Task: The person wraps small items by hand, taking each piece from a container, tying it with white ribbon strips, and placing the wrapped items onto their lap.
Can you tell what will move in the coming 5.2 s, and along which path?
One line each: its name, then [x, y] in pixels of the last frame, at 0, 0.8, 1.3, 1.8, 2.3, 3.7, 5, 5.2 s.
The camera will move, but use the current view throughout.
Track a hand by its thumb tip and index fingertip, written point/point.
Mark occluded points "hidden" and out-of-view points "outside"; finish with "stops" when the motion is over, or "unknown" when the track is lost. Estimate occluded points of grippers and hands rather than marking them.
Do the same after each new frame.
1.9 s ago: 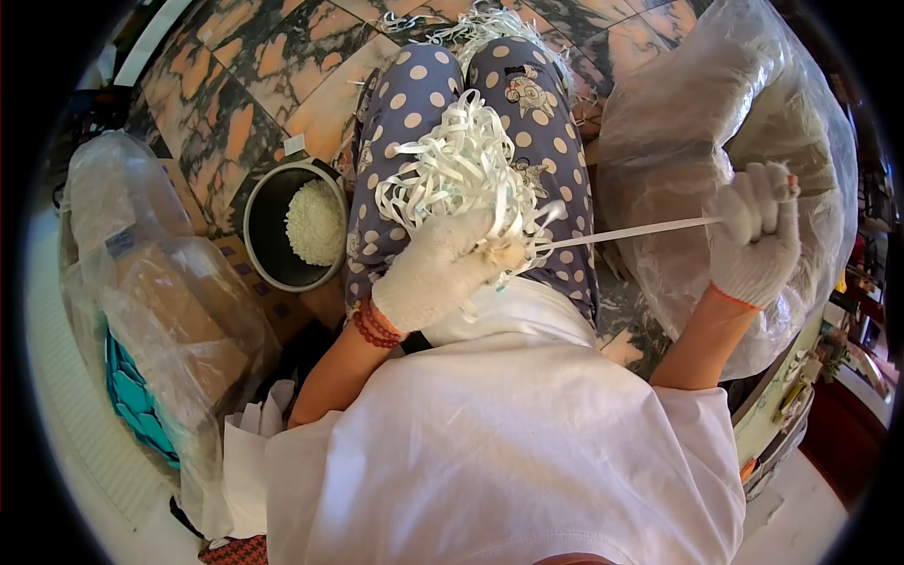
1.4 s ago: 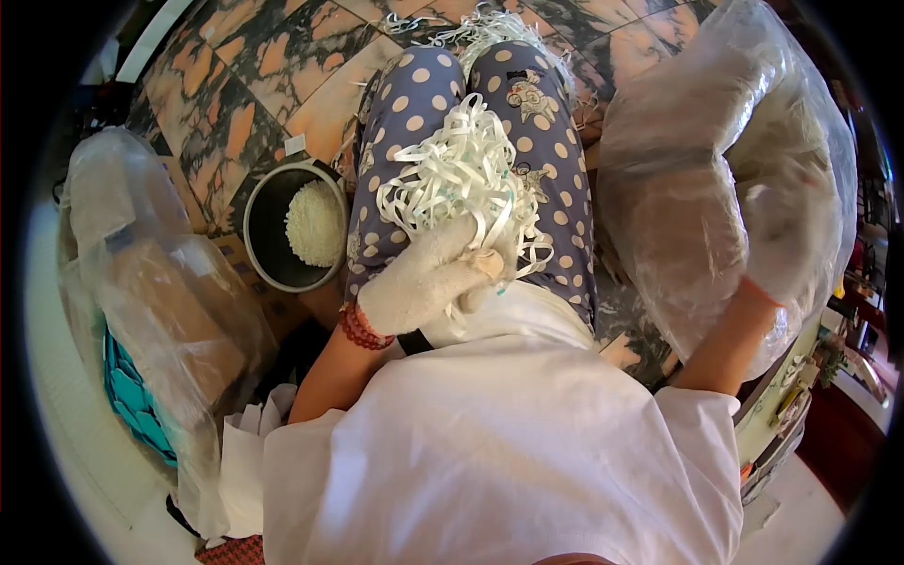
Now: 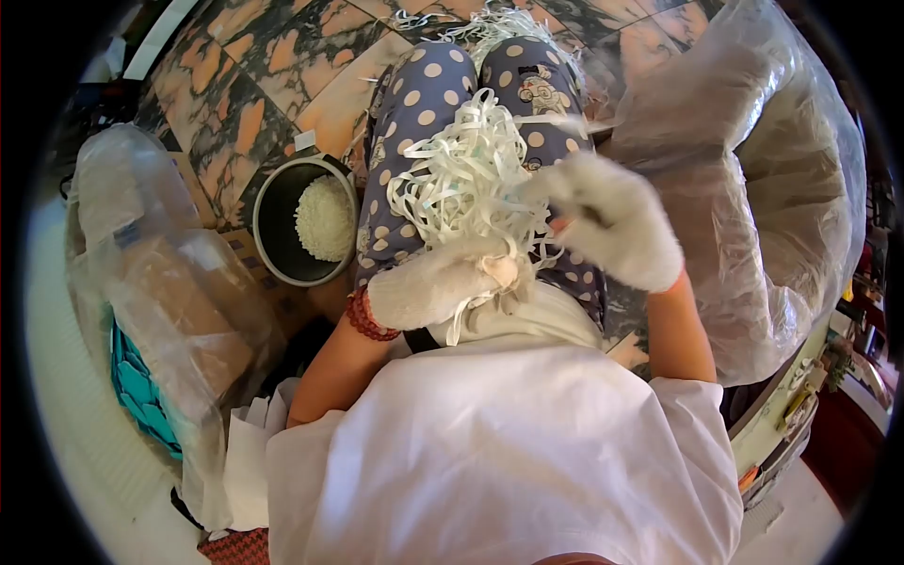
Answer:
tangled pile of white ribbon strips: [463, 177] [463, 177] [463, 177] [463, 177] [484, 151] [476, 184] stops
white ribbon strip: [551, 127] [633, 224] [703, 234] [788, 209] [699, 212] stops
white ribbon strip: hidden hidden hidden hidden [478, 223] [523, 222] [442, 187] [489, 192]
left hand: [508, 271]/[519, 290] [521, 289]/[522, 302] [504, 291]/[520, 297] [512, 235]/[516, 266] [423, 149]/[499, 160] [505, 183]/[546, 198] [408, 156]/[434, 143] [447, 163]/[478, 164]
right hand: [568, 223]/[532, 185] [721, 161]/[731, 138] [877, 195]/[874, 210] [874, 203]/[877, 198] [776, 180]/[786, 156] [542, 185]/[529, 171] [470, 242]/[473, 243] [508, 238]/[496, 239]

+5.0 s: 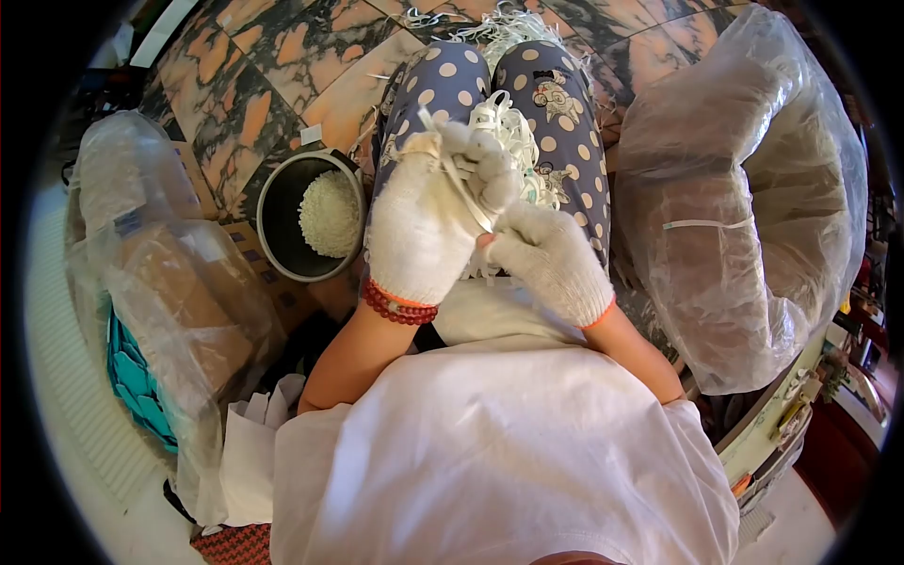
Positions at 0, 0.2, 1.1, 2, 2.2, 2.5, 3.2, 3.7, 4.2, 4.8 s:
white ribbon strip: [708, 223] [708, 223] hidden [708, 223] [782, 212] hidden hidden hidden hidden hidden
white ribbon strip: [460, 188] [508, 196] [658, 231] hidden hidden hidden hidden hidden hidden hidden
white ribbon strip: hidden hidden hidden hidden hidden hidden [584, 198] [582, 244] [576, 246] [773, 223]
left hand: [430, 155]/[456, 144] [468, 164]/[498, 167] [536, 288]/[535, 300] [285, 190]/[294, 184] [286, 195]/[295, 191] [313, 191]/[302, 191] [422, 154]/[419, 117] [532, 258]/[522, 275] [520, 252]/[514, 270] [501, 242]/[500, 262]
right hand: [484, 244]/[486, 245] [525, 241]/[512, 242] [789, 161]/[767, 145] [749, 221]/[738, 195] [802, 215]/[799, 202] [782, 201]/[792, 182] [597, 217]/[581, 205] [707, 150]/[703, 208] [613, 255]/[595, 256] [864, 235]/[848, 256]

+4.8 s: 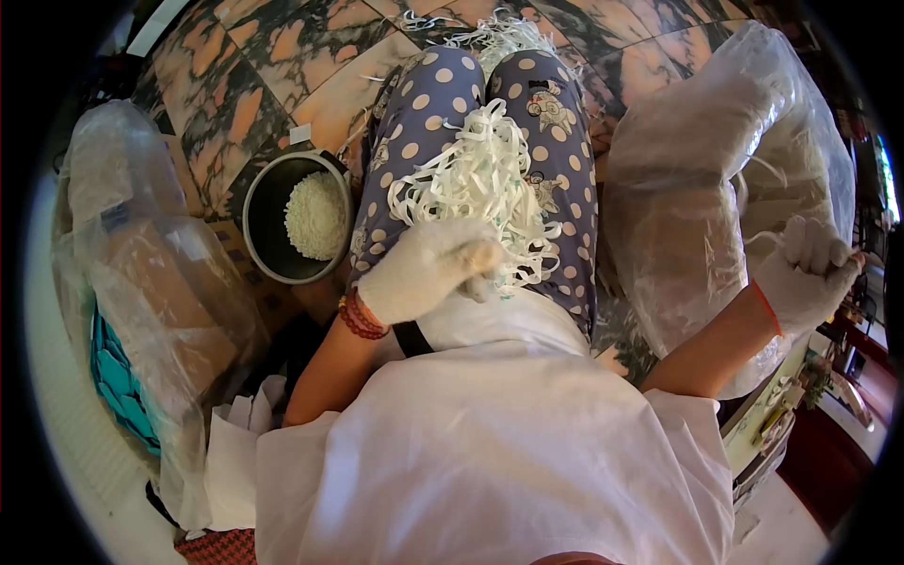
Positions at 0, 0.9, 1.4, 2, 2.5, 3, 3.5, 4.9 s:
white ribbon strip: hidden [578, 218] [594, 205] [589, 215] [538, 183] [550, 215] [684, 257] hidden
left hand: [492, 251]/[491, 271] [565, 224]/[571, 200] [493, 215]/[488, 164] [561, 254]/[558, 252] [541, 214]/[549, 219] [510, 184]/[513, 175] [333, 146]/[340, 142] [524, 252]/[535, 218]
right hand: [851, 250]/[833, 270] [590, 206]/[580, 185] [619, 192]/[604, 176] [609, 195]/[589, 191] [572, 223]/[560, 179] [574, 231]/[560, 226] [804, 284]/[809, 254] [584, 266]/[585, 249]

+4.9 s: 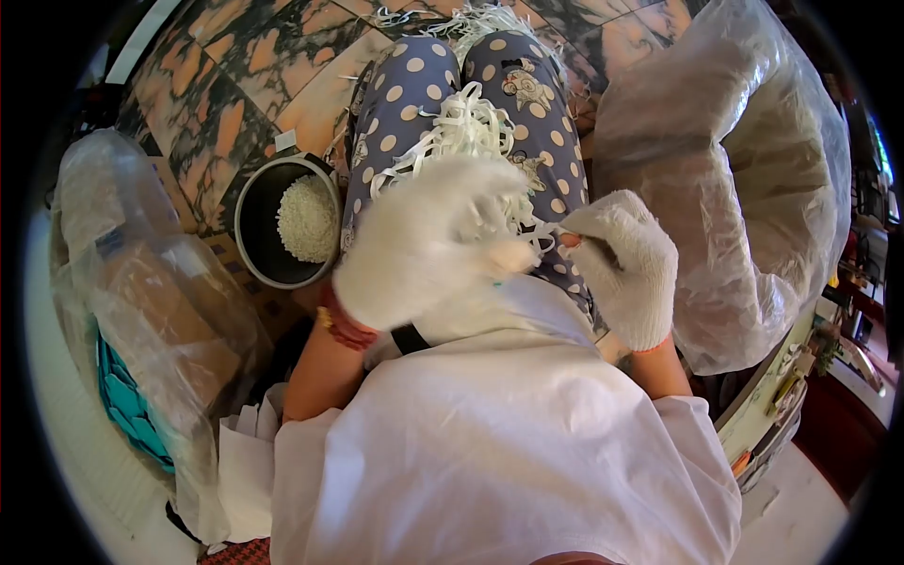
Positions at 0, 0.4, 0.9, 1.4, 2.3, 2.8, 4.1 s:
white ribbon strip: [545, 232] [462, 256] [579, 295] hidden hidden hidden hidden
white ribbon strip: hidden hidden hidden [560, 229] [574, 249] [645, 247] [590, 191]
left hand: [506, 230]/[514, 195] [507, 264]/[524, 253] [463, 292]/[473, 290] [419, 219]/[430, 229] [537, 258]/[536, 267] [508, 273]/[498, 284] [514, 254]/[507, 272]
right hand: [573, 241]/[572, 223] [530, 287]/[530, 267] [782, 245]/[748, 283] [578, 244]/[570, 213] [584, 264]/[585, 224] [805, 207]/[793, 196] [625, 172]/[608, 155]

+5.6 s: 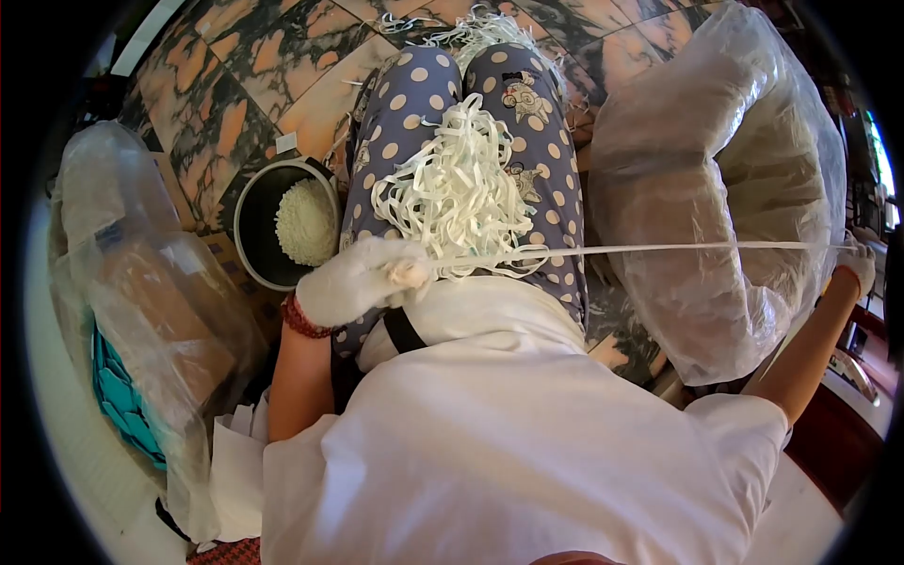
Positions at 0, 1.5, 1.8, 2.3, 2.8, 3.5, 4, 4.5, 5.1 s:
white ribbon strip: hidden [548, 255] [623, 243] [587, 205] [608, 195] hidden hidden [615, 264] hidden
left hand: [421, 272]/[405, 292] [537, 255]/[540, 191] [593, 276]/[581, 285] [493, 235]/[505, 224] [415, 175]/[445, 162] [527, 264]/[523, 261] [528, 290]/[537, 288] [454, 296]/[462, 315] [480, 257]/[475, 280]
right hand: [851, 254]/[856, 247] [565, 262]/[566, 244] [640, 241]/[642, 219] [618, 206]/[609, 193] [621, 208]/[604, 212] [556, 261]/[546, 199] [613, 240]/[591, 266] [809, 242]/[800, 231] [539, 234]/[544, 216]

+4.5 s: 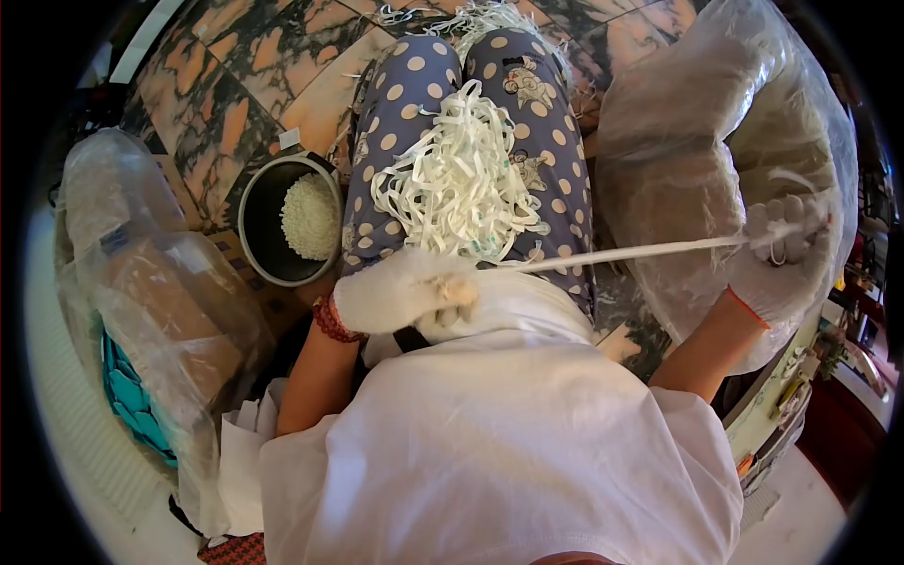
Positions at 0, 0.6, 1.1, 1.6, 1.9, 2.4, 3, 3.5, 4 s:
white ribbon strip: hidden hidden [553, 232] [566, 220] [529, 233] [615, 237] [677, 230] [761, 182] hidden
left hand: [455, 289]/[464, 309] [480, 248]/[476, 272] [536, 249]/[548, 217] [519, 252]/[511, 253] [497, 246]/[495, 258] [507, 289]/[492, 302] [461, 291]/[462, 299] [367, 207]/[392, 200] [306, 199]/[296, 193]
right hand: [825, 233]/[815, 220] [544, 223]/[549, 204] [572, 250]/[569, 235] [669, 177]/[648, 167] [552, 249]/[550, 239] [744, 151]/[741, 186] [851, 184]/[851, 199] [782, 188]/[786, 170] [529, 206]/[537, 190]

